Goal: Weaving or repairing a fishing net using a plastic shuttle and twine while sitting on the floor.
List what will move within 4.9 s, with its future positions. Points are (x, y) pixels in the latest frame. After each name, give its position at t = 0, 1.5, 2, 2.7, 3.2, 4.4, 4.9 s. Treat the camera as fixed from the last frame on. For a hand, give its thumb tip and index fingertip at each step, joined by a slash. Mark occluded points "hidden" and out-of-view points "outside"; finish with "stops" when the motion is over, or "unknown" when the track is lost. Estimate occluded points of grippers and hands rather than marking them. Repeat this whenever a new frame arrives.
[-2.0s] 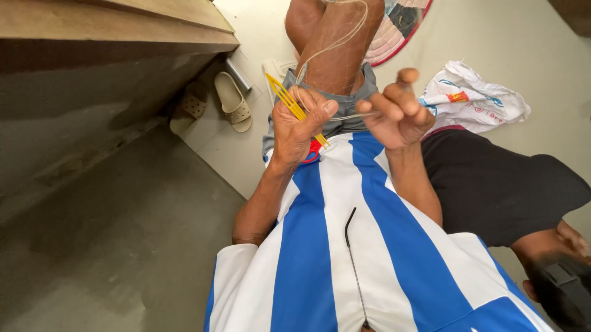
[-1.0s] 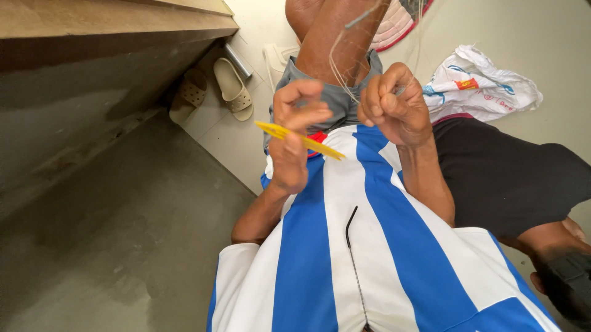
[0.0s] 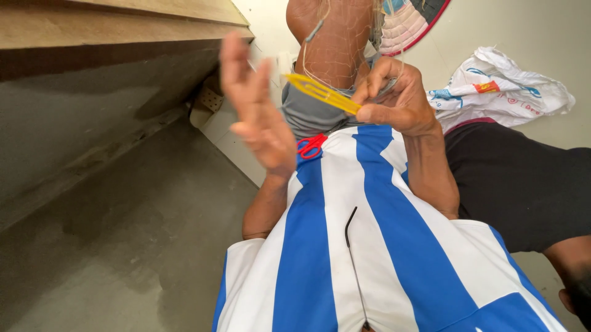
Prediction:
yellow plastic netting shuttle: (328, 95) (295, 92) (297, 84) (242, 95) (314, 90) (212, 121) (427, 111)
fishing net with cord and sinkers: (346, 51) (355, 45) (350, 47) (365, 55) (359, 44) (397, 47) (352, 50)
left hand: (239, 128)/(275, 57) (291, 90)/(306, 107) (295, 83)/(313, 98) (254, 96)/(271, 106) (313, 83)/(329, 100) (241, 114)/(232, 87) (442, 122)/(417, 128)
right hand: (363, 114)/(377, 93) (367, 129)/(387, 98) (354, 127)/(377, 107) (392, 107)/(400, 96) (366, 123)/(381, 99) (412, 89)/(424, 77) (388, 90)/(374, 82)

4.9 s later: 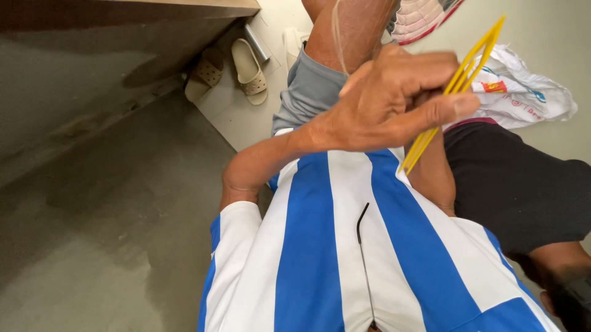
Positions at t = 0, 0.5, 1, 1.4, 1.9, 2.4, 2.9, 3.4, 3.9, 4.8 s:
yellow plastic netting shuttle: (451, 98) (390, 60) (278, 33) (275, 82) (344, 113) (343, 118) (304, 99) (305, 104) (301, 103) (289, 105)
fishing net with cord and sinkers: (369, 32) (402, 26) (396, 44) (395, 50) (378, 53) (374, 50) (382, 38) (381, 36) (382, 36) (378, 40)
left hand: (468, 108)/(436, 116) (403, 84)/(404, 90) (274, 46)/(294, 54) (313, 83)/(312, 78) (386, 129)/(383, 95) (386, 129)/(379, 100) (341, 93)/(342, 91) (342, 98)/(343, 96) (329, 101)/(331, 101) (319, 96)/(317, 96)
right hand: (403, 78)/(390, 68) (409, 79)/(388, 59) (427, 73)/(418, 53) (410, 94)/(414, 53) (400, 110)/(399, 57) (382, 105)/(393, 51) (407, 84)/(394, 56) (396, 106)/(397, 49) (387, 102)/(392, 40) (386, 98)/(395, 56)

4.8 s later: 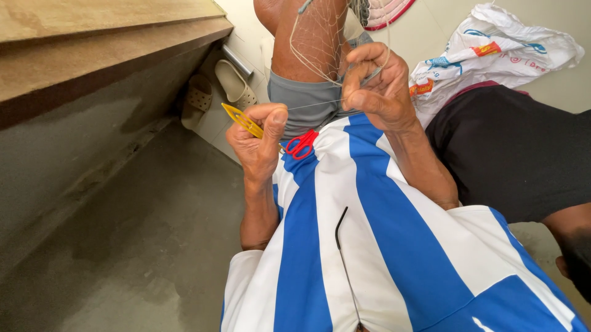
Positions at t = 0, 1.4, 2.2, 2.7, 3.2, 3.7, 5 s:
yellow plastic netting shuttle: (256, 130) (307, 130) (264, 114) (303, 121) (331, 101) (315, 174) (330, 124)
fishing net with cord and sinkers: (331, 44) (327, 56) (321, 55) (318, 59) (316, 36) (309, 31) (316, 38)
left hand: (283, 115)/(283, 115) (333, 118)/(331, 109) (306, 97)/(307, 97) (346, 123)/(346, 113) (363, 129)/(366, 131) (320, 170)/(317, 172) (323, 123)/(299, 128)
right hand: (353, 101)/(352, 57) (355, 102)/(355, 70) (352, 111)/(357, 77) (338, 132)/(348, 91) (318, 98)/(341, 56) (329, 87)/(337, 48) (351, 91)/(357, 64)

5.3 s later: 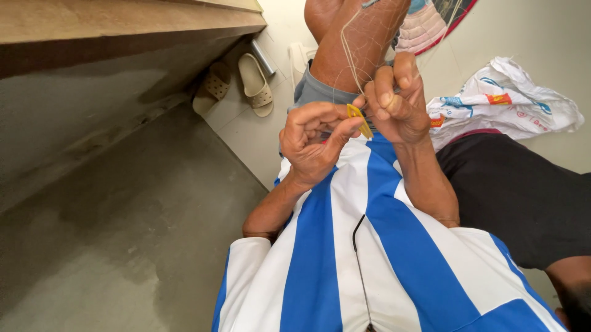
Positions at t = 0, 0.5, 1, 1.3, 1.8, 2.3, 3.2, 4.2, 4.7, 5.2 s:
yellow plastic netting shuttle: (360, 121) (353, 143) (294, 227) (293, 161) (334, 155) (366, 159) (442, 180) (436, 195) (300, 96) (298, 97)
fishing net with cord and sinkers: (377, 48) (367, 42) (366, 40) (367, 41) (362, 46) (358, 43) (360, 41) (363, 40) (369, 39) (366, 43)
left hand: (356, 125)/(329, 110) (362, 174)/(363, 175) (291, 272)/(270, 254) (336, 139)/(330, 116) (375, 164)/(381, 160) (402, 182)/(397, 185) (512, 200)/(520, 204) (484, 230)/(512, 222) (378, 100)/(375, 64) (340, 82)/(354, 62)
right hand: (392, 108)/(406, 85) (379, 94)/(391, 66) (373, 90)/(391, 62) (374, 91)/(390, 64) (376, 99)/(390, 71) (379, 97)/(395, 68) (381, 103)/(403, 72) (375, 107)/(396, 62) (388, 90)/(399, 65) (390, 91)/(392, 71)

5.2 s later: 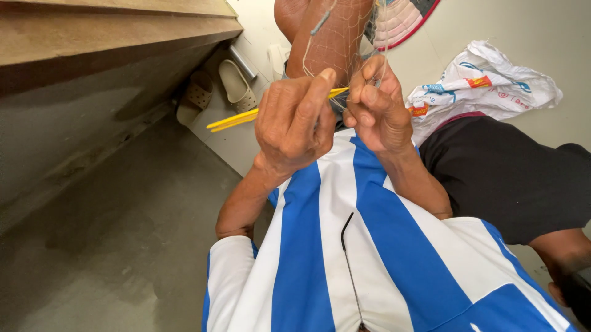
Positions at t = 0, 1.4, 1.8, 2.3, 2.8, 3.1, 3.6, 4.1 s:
yellow plastic netting shuttle: (279, 109) (344, 109) (335, 137) (255, 171) (300, 174) (295, 187) (290, 214) (269, 206)
left hand: (319, 90)/(329, 71) (361, 147)/(375, 142) (352, 185)/(342, 188) (276, 217)/(226, 233) (343, 180)/(355, 169) (339, 213)/(352, 204) (323, 250)/(341, 246) (308, 241)/(323, 245)
right hand: (370, 93)/(370, 73) (351, 88)/(365, 71) (351, 92)/(362, 77) (386, 85)/(380, 70) (389, 84)/(383, 67) (392, 83)/(382, 66) (379, 89)/(383, 58) (349, 90)/(352, 48)

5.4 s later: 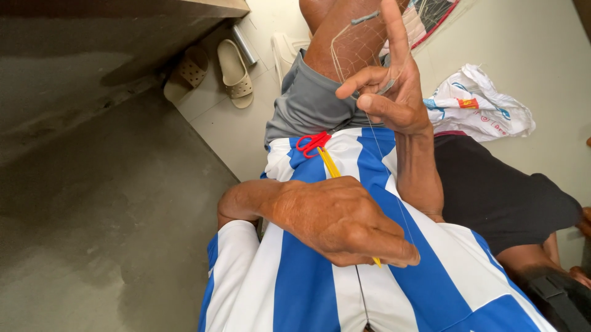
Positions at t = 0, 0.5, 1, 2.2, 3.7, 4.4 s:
yellow plastic netting shuttle: (349, 205) (314, 206) (319, 209) (328, 99) (340, 108) (343, 106)
fishing net with cord and sinkers: (365, 53) (369, 49) (383, 34) (367, 33) (403, 44) (410, 36)
left hand: (376, 261)/(410, 253) (366, 260)/(384, 257) (359, 256)/(379, 249) (347, 62)/(347, 77) (360, 74)/(357, 72) (364, 69)/(366, 66)
right hand: (359, 101)/(388, 7) (364, 97)/(391, 9) (380, 74)/(405, 21) (389, 77)/(371, 66) (438, 77)/(433, 69) (457, 83)/(454, 80)

